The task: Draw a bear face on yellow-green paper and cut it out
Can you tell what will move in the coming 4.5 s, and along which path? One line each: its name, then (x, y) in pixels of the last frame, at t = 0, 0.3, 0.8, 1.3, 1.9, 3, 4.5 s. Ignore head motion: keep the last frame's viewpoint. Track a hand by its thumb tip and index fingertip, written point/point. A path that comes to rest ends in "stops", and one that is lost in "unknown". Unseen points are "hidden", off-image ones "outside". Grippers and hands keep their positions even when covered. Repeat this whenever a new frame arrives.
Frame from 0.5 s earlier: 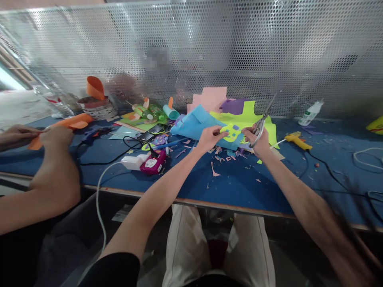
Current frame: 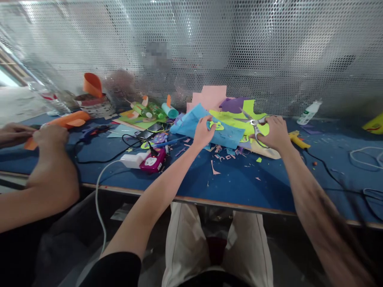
scissors: (254, 124) (242, 132) (257, 122) (262, 120) (246, 134) (242, 139) (240, 131)
small yellow-green face cutout: (217, 126) (215, 124) (216, 126) (217, 125) (218, 129) (152, 139) (152, 139)
light blue paper sheet: (194, 124) (194, 124) (194, 124) (194, 124) (194, 124) (194, 124) (225, 138)
left hand: (216, 123)/(215, 118) (230, 129)/(229, 133) (210, 116)/(210, 118) (216, 129)/(209, 115) (216, 133)/(212, 131) (161, 127)/(160, 121) (237, 142)/(234, 132)
right hand: (253, 133)/(262, 126) (244, 140)/(248, 128) (254, 130)/(263, 122) (257, 129)/(269, 123) (243, 140)/(252, 139) (241, 144)/(248, 146) (241, 136)/(244, 134)

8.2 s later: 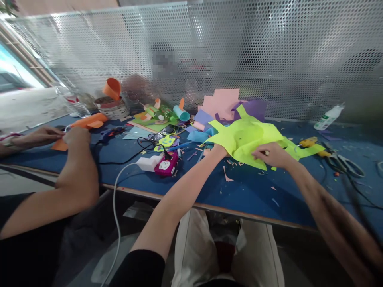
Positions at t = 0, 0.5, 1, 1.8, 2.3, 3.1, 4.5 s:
large yellow-green paper sheet: (248, 140) (244, 134) (243, 141) (238, 132) (242, 131) (247, 126) (244, 141)
right hand: (252, 154)/(255, 160) (266, 140)/(266, 131) (261, 144)/(260, 145) (261, 139)/(265, 127) (265, 138)/(269, 128) (278, 132)/(285, 119) (253, 148)/(253, 150)

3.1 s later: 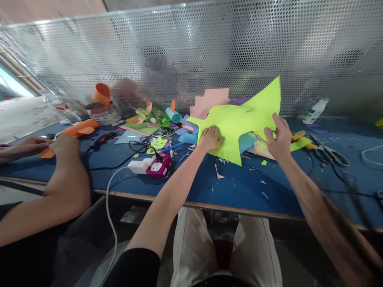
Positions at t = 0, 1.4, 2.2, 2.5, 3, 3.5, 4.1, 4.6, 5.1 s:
large yellow-green paper sheet: (236, 124) (235, 139) (235, 140) (236, 139) (234, 139) (234, 139) (236, 139) (229, 129) (230, 129)
left hand: (223, 137)/(217, 128) (230, 132)/(232, 130) (213, 133)/(217, 129) (214, 130)/(216, 129) (211, 134)/(214, 132) (212, 135)/(214, 132) (211, 131)/(211, 131) (239, 145)/(238, 145) (237, 147)/(237, 142)
right hand: (265, 128)/(271, 115) (244, 145)/(245, 147) (248, 147)/(249, 151) (247, 148)/(248, 151) (247, 148)/(248, 151) (246, 149)/(249, 153) (238, 160)/(242, 164) (248, 139)/(247, 142) (238, 141)/(234, 141)

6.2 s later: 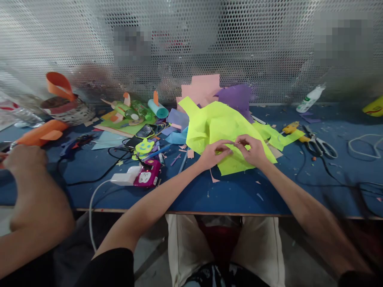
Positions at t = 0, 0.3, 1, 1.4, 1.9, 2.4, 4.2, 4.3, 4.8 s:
large yellow-green paper sheet: (224, 132) (221, 131) (222, 131) (222, 131) (223, 133) (227, 136) (237, 165) (238, 166) (236, 171)
left hand: (232, 152)/(234, 144) (233, 152)/(234, 143) (230, 146)/(229, 144) (230, 145)/(222, 142) (238, 157)/(231, 150) (232, 160)/(236, 152) (229, 170)/(225, 165) (228, 167)/(225, 164) (227, 166)/(228, 162)
right hand: (236, 143)/(235, 144) (235, 143)/(235, 144) (236, 140)/(234, 137) (230, 144)/(230, 139) (233, 145)/(235, 142) (279, 110)/(298, 89) unknown

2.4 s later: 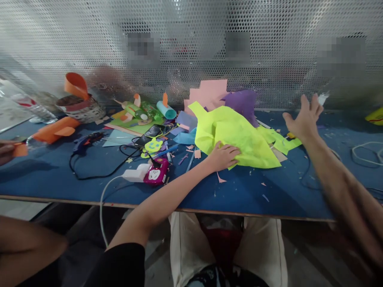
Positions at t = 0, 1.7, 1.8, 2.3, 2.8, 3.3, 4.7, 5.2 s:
large yellow-green paper sheet: (233, 138) (244, 166) (244, 167) (242, 173) (236, 125) (249, 154) (251, 159) (248, 159)
left hand: (238, 161)/(241, 154) (236, 170)/(230, 166) (234, 168)/(231, 164) (232, 167)/(234, 163) (233, 156)/(239, 153) (238, 167)/(244, 156) unknown

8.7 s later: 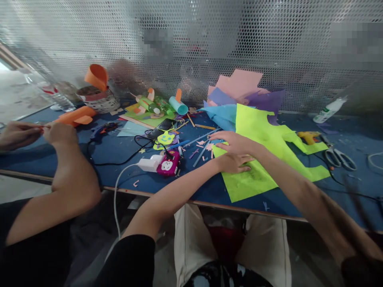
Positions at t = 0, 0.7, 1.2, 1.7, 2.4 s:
blue pen: (177, 145) (173, 147) (239, 143) (248, 151) (259, 146)
left hand: (251, 169)/(255, 159) (241, 167)/(248, 164) (247, 168)/(251, 158) (249, 155)/(244, 145) (246, 158)/(239, 158)
right hand: (216, 145)/(208, 142) (176, 142)/(169, 142) (240, 143)/(235, 145) (249, 153)/(246, 154) (254, 153)/(249, 137)

